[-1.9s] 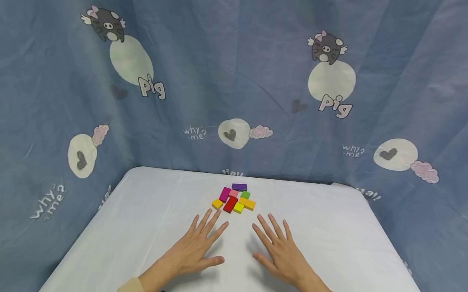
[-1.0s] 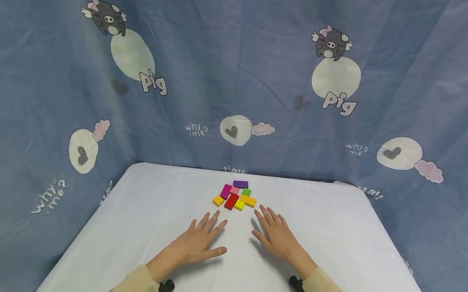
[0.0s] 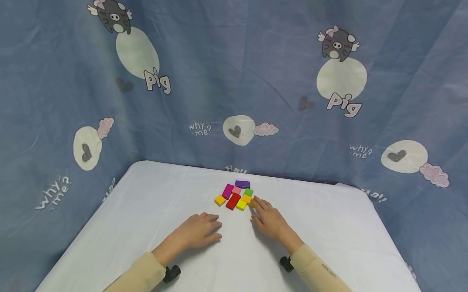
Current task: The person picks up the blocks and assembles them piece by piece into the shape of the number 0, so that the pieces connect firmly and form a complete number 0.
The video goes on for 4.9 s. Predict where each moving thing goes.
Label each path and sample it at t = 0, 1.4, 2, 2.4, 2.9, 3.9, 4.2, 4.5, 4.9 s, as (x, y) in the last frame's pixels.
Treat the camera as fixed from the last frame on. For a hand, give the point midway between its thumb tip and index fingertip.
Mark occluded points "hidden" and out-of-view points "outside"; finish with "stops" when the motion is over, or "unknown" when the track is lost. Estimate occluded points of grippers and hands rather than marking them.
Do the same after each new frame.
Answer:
orange rectangular block: (249, 200) (252, 204) (253, 207) (253, 207) (254, 209) (249, 223) (249, 224) stops
orange square block: (220, 200) (220, 200) (220, 202) (219, 205) (219, 206) (219, 210) (218, 210) stops
left hand: (214, 230) (211, 213) stops
right hand: (244, 208) (244, 213) (247, 214) (249, 213) (250, 211) (246, 222) (246, 223) stops

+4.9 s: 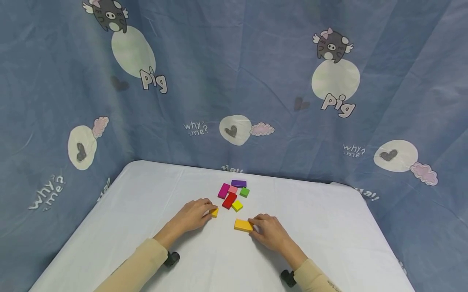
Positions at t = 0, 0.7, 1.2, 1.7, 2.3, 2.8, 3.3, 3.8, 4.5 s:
orange rectangular block: (244, 225) (237, 232) (234, 234) (233, 237) (233, 240) (232, 242) (231, 243) stops
orange square block: (214, 213) (215, 214) (217, 218) (218, 219) (218, 220) (218, 222) (220, 225) (220, 230) (222, 233)
left hand: (208, 212) (209, 214) (211, 217) (211, 218) (212, 218) (212, 220) (213, 223) (213, 227) (214, 230)
right hand: (242, 225) (235, 232) (233, 234) (231, 237) (231, 240) (230, 242) (229, 244) stops

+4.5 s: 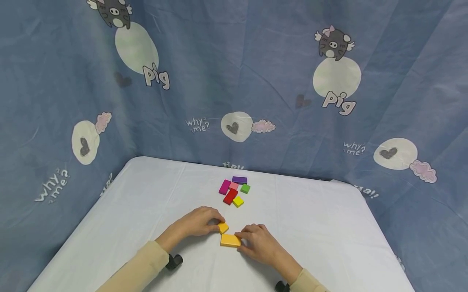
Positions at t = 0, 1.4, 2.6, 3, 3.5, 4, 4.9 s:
yellow square block: (238, 202) (238, 202) (238, 204) (239, 206) (239, 212) (239, 213) (240, 219)
left hand: (216, 225) (219, 244) (220, 248) stops
right hand: (229, 241) (236, 222) (233, 210) (232, 209) (233, 210) (232, 213) (234, 219)

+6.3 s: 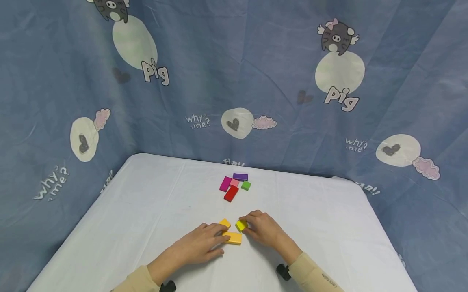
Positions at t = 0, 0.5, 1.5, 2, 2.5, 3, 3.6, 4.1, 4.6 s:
left hand: (220, 244) (220, 245) (221, 243) (214, 231) (214, 235) unknown
right hand: (234, 225) (234, 226) (235, 224) (238, 228) (227, 248) stops

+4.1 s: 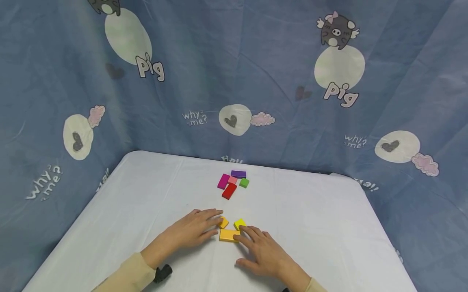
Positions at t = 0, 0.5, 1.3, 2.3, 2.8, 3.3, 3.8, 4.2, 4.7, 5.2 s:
red rectangular block: (229, 191) (229, 191) (229, 191) (226, 196) (225, 197) (224, 200) (223, 201) (223, 204) stops
left hand: (214, 226) (211, 210) (215, 207) (219, 205) (219, 203) (219, 202) (218, 205) stops

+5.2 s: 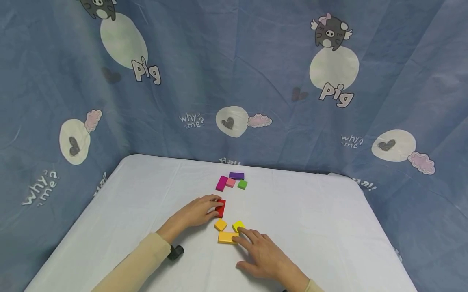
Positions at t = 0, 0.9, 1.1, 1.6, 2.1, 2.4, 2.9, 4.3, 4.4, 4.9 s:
left hand: (214, 209) (213, 210) (213, 211) (214, 211) (214, 234) (215, 241) (216, 243) unknown

